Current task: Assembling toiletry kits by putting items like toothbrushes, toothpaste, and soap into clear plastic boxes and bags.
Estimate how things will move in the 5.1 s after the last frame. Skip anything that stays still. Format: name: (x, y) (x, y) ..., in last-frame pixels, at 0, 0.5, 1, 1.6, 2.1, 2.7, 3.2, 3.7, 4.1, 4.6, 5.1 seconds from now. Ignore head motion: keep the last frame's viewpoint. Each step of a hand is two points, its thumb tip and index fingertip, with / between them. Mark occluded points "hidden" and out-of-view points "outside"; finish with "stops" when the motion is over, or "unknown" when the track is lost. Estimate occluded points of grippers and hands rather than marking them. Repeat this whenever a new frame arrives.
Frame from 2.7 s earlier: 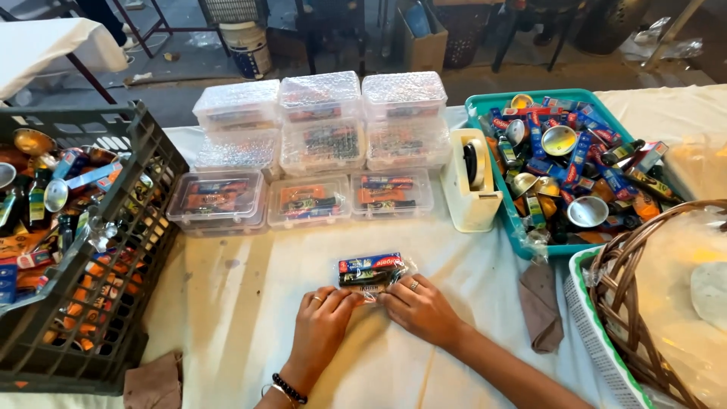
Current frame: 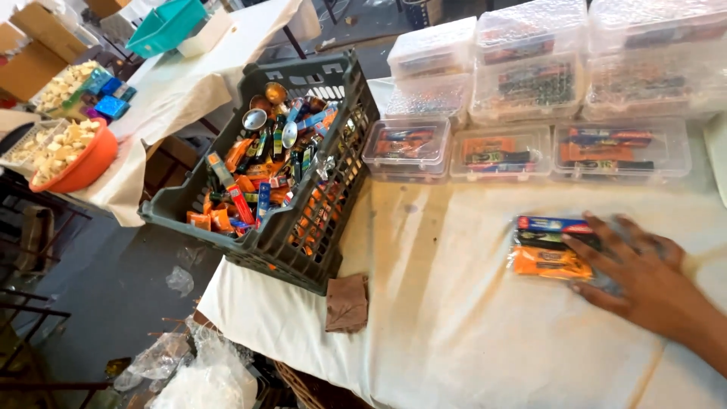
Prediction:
clear plastic bag of toiletries: (553, 248) (416, 231) stops
clear hinged plastic box with red sticker: hidden hidden (421, 370) (590, 238) (582, 233) (584, 236) (601, 272) (591, 282) (579, 284) (577, 275) (571, 274)
brown wiping cloth: outside outside outside outside (650, 215) (635, 207) (635, 227) (649, 227) (613, 221) (592, 215) (514, 237)
right hand: (577, 290)/(564, 236) (428, 260)/(420, 223) (507, 290)/(493, 252) outside (606, 274)/(588, 234) (609, 278)/(597, 247) (649, 268)/(645, 247) (654, 216)/(656, 205) (563, 273)/(553, 226) (576, 259)/(556, 249) (541, 266)/(519, 263)

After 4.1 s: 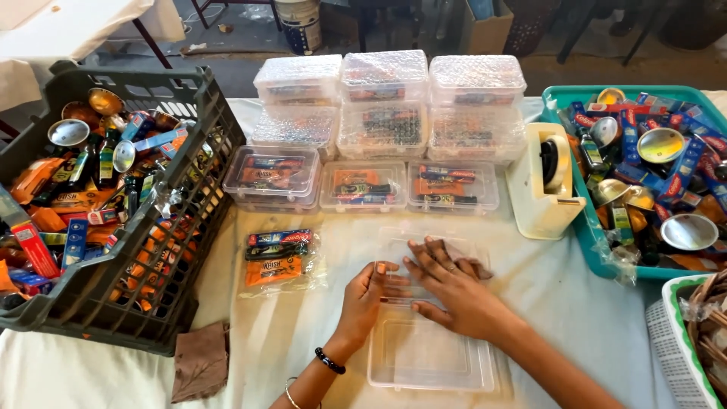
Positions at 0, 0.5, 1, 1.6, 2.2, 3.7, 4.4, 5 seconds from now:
brown wiping cloth: (457, 264) (444, 257) (379, 279) (375, 250) (383, 236) (441, 237) (457, 263) (406, 264)
left hand: (380, 266)/(397, 269) (368, 260)/(394, 256) (364, 261)/(388, 257) (396, 272)/(392, 253) (400, 279)/(396, 256) (395, 277)/(391, 251) (394, 280)/(393, 254) (387, 274)/(388, 255)
right hand: (419, 302)/(410, 256) (430, 286)/(413, 278) (400, 295)/(380, 293) (398, 266)/(379, 247) (394, 247)/(386, 232) (454, 257)/(440, 237) (460, 283)/(452, 270) (415, 287)/(397, 274)

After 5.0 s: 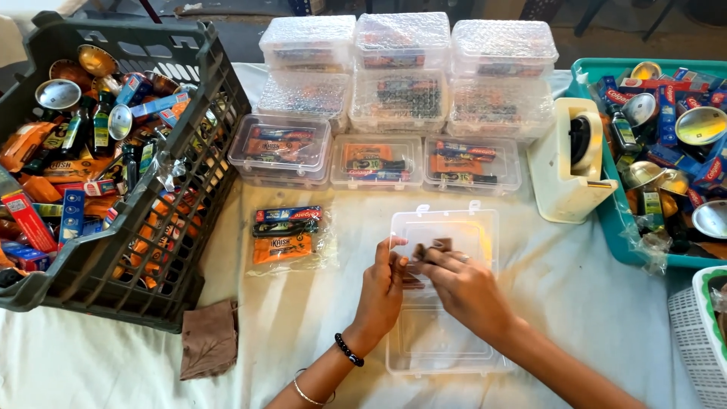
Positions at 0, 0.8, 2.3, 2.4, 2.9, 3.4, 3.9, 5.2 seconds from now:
brown wiping cloth: (432, 252) (445, 218) (449, 218) (466, 220) (452, 256) (407, 294) (406, 305) (485, 266)
left hand: (404, 260)/(406, 241) (398, 253)/(405, 236) (402, 254)/(404, 237) (404, 255)/(405, 237) (397, 255)/(401, 243) (388, 247)/(394, 242) (388, 249)/(395, 246) (382, 247)/(392, 246)
right hand: (434, 275)/(416, 260) (450, 238)/(439, 226) (454, 241)/(443, 228) (466, 246)/(457, 232) (457, 275)/(445, 266) (421, 320)/(413, 312) (417, 335)/(414, 333) (514, 270)/(504, 253)

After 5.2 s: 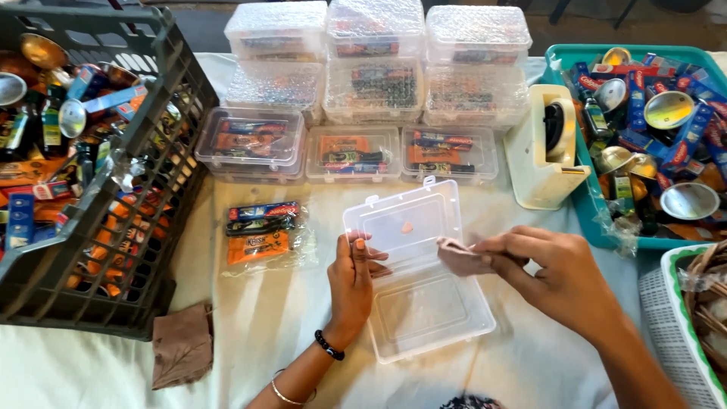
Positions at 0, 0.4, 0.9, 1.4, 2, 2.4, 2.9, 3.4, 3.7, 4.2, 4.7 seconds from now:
brown wiping cloth: (462, 258) (443, 276) (411, 269) (390, 307) (415, 318) (437, 310) (448, 298) (419, 325) (384, 334) (381, 288) (457, 262)
right hand: (491, 261)/(481, 244) (478, 250)/(470, 231) (428, 306)/(409, 295) (402, 340)/(387, 343) (434, 354)/(430, 349) (467, 337)/(463, 337) (451, 288)/(453, 293) (426, 321)/(415, 318) (386, 352)/(379, 345) (395, 295)/(399, 288) (455, 281)/(453, 283)

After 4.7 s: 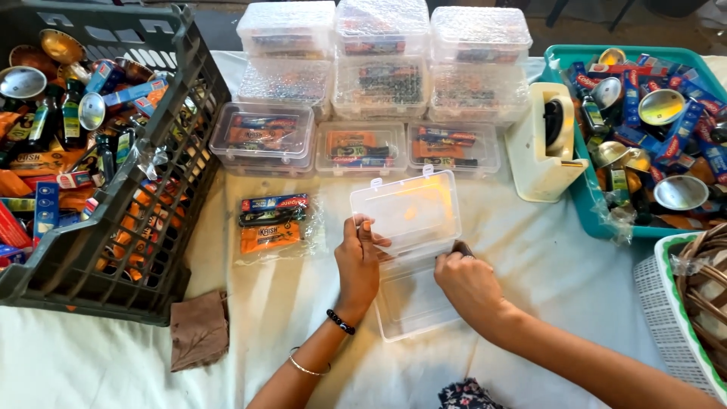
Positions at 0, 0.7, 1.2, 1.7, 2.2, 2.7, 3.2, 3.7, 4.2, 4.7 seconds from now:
brown wiping cloth: (460, 250) (406, 213) (399, 209) (442, 221) (416, 295) (403, 318) (397, 305) (395, 308) (410, 299) (440, 288)
left hand: (367, 222)/(373, 221) (363, 219)/(372, 202) (359, 221)/(380, 205) (353, 222)/(370, 204) (352, 220)/(367, 204) (347, 218)/(365, 209) (351, 218)/(368, 210) stops
right hand: (458, 268)/(457, 270) (391, 294)/(392, 226) (395, 284)/(392, 215) (446, 260)/(429, 244) (424, 366)/(401, 319) (423, 345)/(395, 337) (440, 339)/(404, 308) (394, 351)/(374, 293) (398, 352)/(397, 282) (416, 354)/(441, 272)

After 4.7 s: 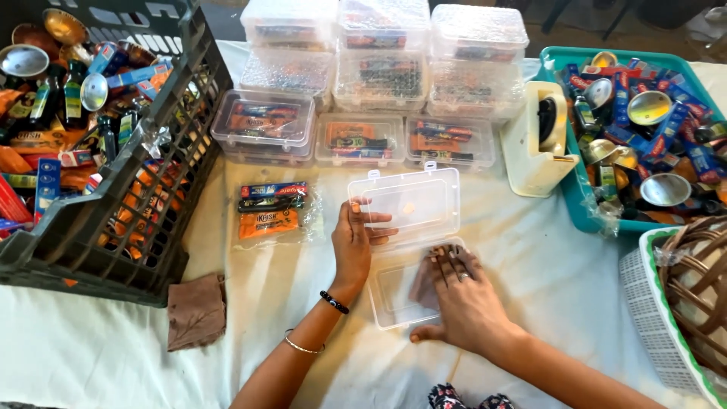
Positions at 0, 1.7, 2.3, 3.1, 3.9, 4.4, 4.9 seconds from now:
clear hinged plastic box with red sticker: (415, 248) (445, 242) (434, 252) (428, 243) (444, 251) (439, 252) (455, 290)
brown wiping cloth: (437, 276) (431, 305) (445, 297) (399, 213) (445, 214) (455, 233) (593, 207)
right hand: (412, 340)/(438, 261) (432, 327)/(450, 310) (461, 297)/(455, 294) (385, 262)/(397, 197) (428, 253)/(443, 193) (455, 259)/(440, 240) (624, 211)/(613, 202)

